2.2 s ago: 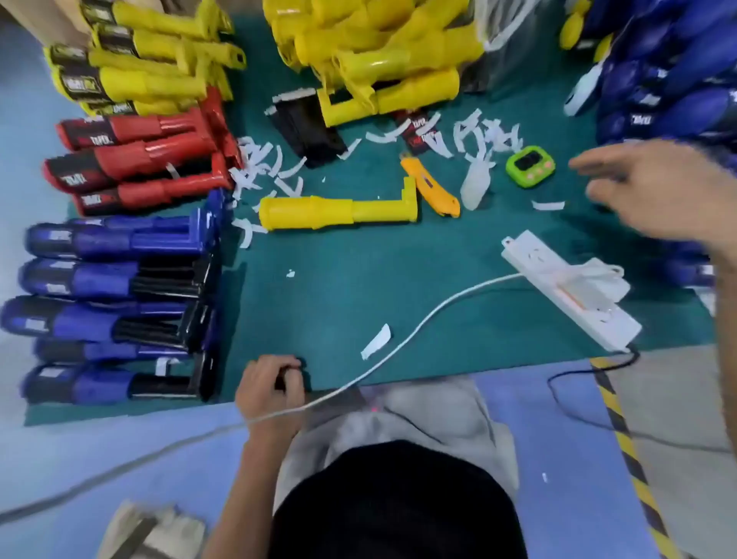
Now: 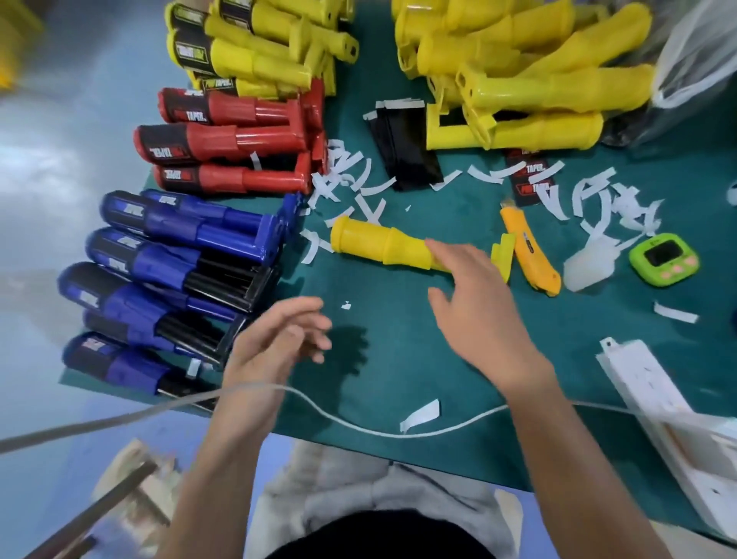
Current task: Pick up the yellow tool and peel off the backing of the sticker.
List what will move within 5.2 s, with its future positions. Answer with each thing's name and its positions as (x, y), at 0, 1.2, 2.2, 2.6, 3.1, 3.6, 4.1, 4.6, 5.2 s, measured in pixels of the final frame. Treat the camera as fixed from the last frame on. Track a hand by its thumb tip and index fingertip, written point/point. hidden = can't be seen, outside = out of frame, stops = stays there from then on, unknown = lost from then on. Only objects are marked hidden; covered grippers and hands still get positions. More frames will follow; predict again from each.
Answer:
yellow plastic fork-shaped tool: (417, 252) (433, 238) stops

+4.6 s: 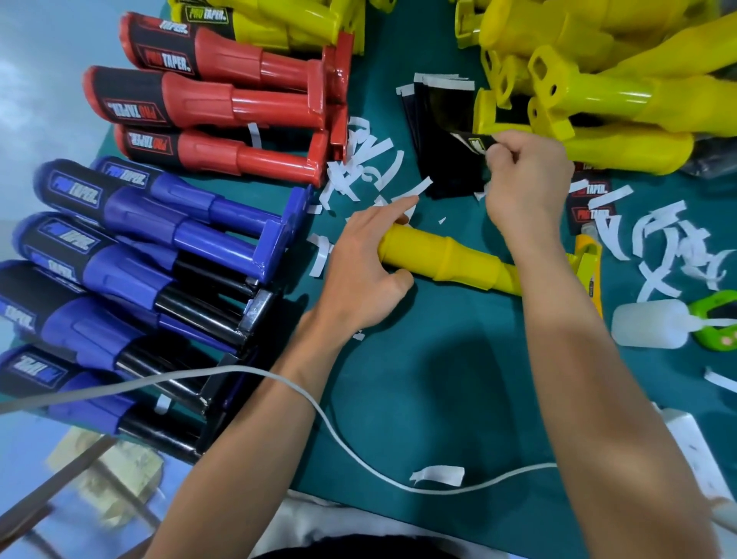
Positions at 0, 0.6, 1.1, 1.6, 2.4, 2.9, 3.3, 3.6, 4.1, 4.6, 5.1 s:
yellow plastic fork-shaped tool: (478, 269) (477, 270) (480, 270) (499, 283) stops
black and yellow ProTaper sticker: (455, 124) (451, 136) (463, 124) (467, 285) (454, 374) (465, 360) (462, 370) (452, 381) (446, 379) (444, 378) (450, 371)
white sticker backing strip: (449, 83) (448, 91) hidden hidden (485, 305) (480, 298) (478, 307) (460, 319) (462, 316) (459, 312) (460, 302)
left hand: (399, 281)/(411, 204) (400, 282)/(411, 205) (401, 281)/(413, 203) (453, 282)/(451, 251) (473, 328)/(480, 311) (453, 305)/(460, 298) (460, 311)/(461, 304) (450, 322)/(456, 320) (452, 318)/(453, 321) (448, 314)/(451, 319) (449, 308)/(456, 309)
right hand: (500, 154)/(481, 173) (478, 166)/(455, 186) (499, 130)/(467, 128) (462, 361)/(456, 347) (476, 328)/(488, 319) (472, 322)/(461, 309) (469, 325)/(458, 334) (462, 331)/(461, 354) (472, 328)/(468, 352) (472, 327)/(468, 349) (466, 322)/(462, 337)

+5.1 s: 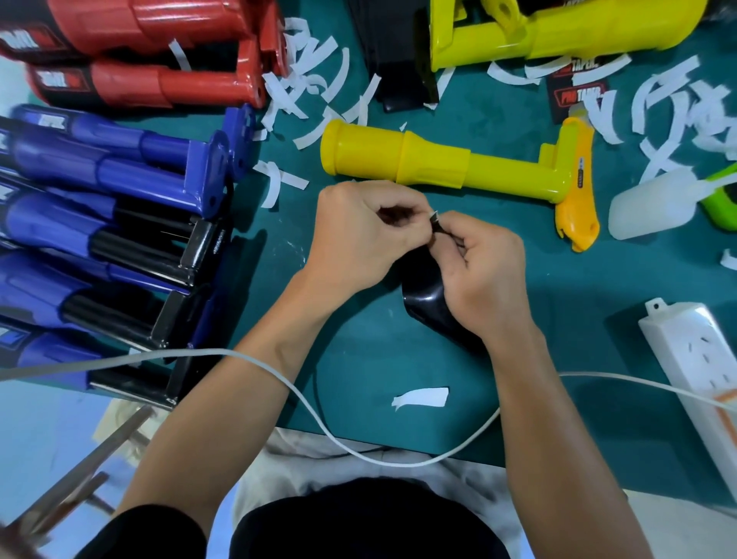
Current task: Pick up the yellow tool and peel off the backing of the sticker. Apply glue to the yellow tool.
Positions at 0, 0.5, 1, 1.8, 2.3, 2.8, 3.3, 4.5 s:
yellow plastic fork-shaped tool: (450, 167) (450, 167) (450, 167) (470, 150) (466, 158) (461, 161) (436, 164) (380, 158)
black and yellow ProTaper sticker: (426, 290) (472, 272) (435, 306) stops
white sticker backing strip: (433, 217) (301, 146) (307, 142) (314, 138) stops
translucent white glue bottle: (654, 205) (654, 205) (654, 205) (717, 197) (514, 99) (564, 106) (515, 74) (459, 113)
left hand: (416, 220)/(423, 220) (289, 155)/(292, 141) (359, 189)/(350, 108) (393, 194)/(375, 118) (383, 209)/(377, 123) (382, 204)/(386, 134) (400, 198)/(373, 143) (407, 193)/(372, 151)
right hand: (438, 235)/(434, 252) (468, 234)/(447, 220) (454, 242)/(496, 243) (699, 190)/(729, 182) (493, 108)/(514, 77) (560, 113)/(528, 118) (456, 68)/(456, 97) (395, 112)/(425, 135)

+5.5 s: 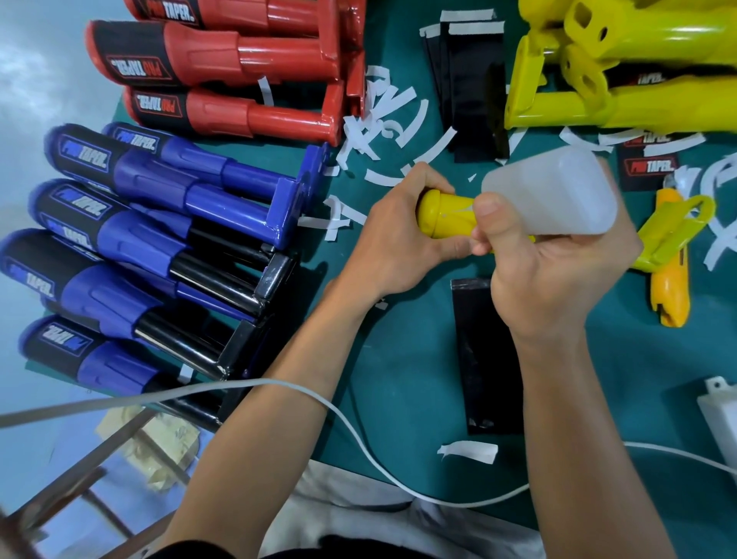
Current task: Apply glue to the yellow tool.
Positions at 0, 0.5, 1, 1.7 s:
translucent white glue bottle: (548, 194) (556, 194) (574, 191) (560, 191)
right hand: (490, 185)/(505, 203) (498, 186)/(515, 201) (510, 182)/(521, 197) (502, 183)/(514, 195)

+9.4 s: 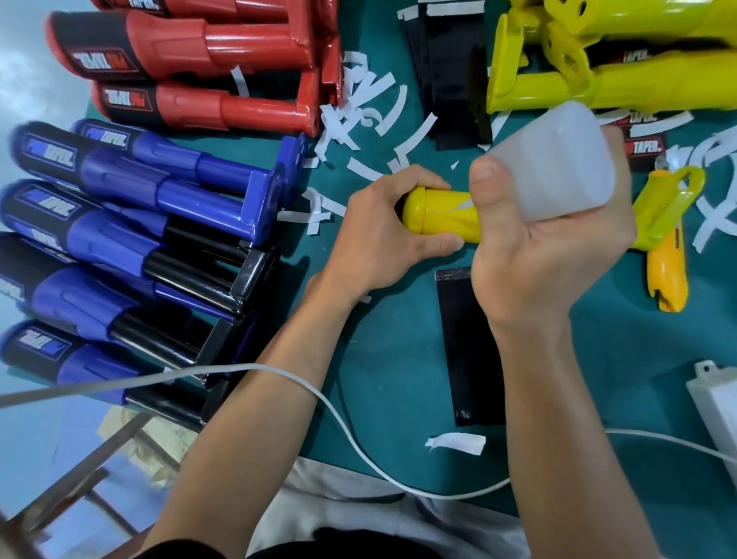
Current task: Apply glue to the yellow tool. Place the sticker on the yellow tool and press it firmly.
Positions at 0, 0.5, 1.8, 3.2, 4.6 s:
black and yellow ProTaper sticker: (472, 348) (472, 348) (472, 348) (449, 283) (443, 287)

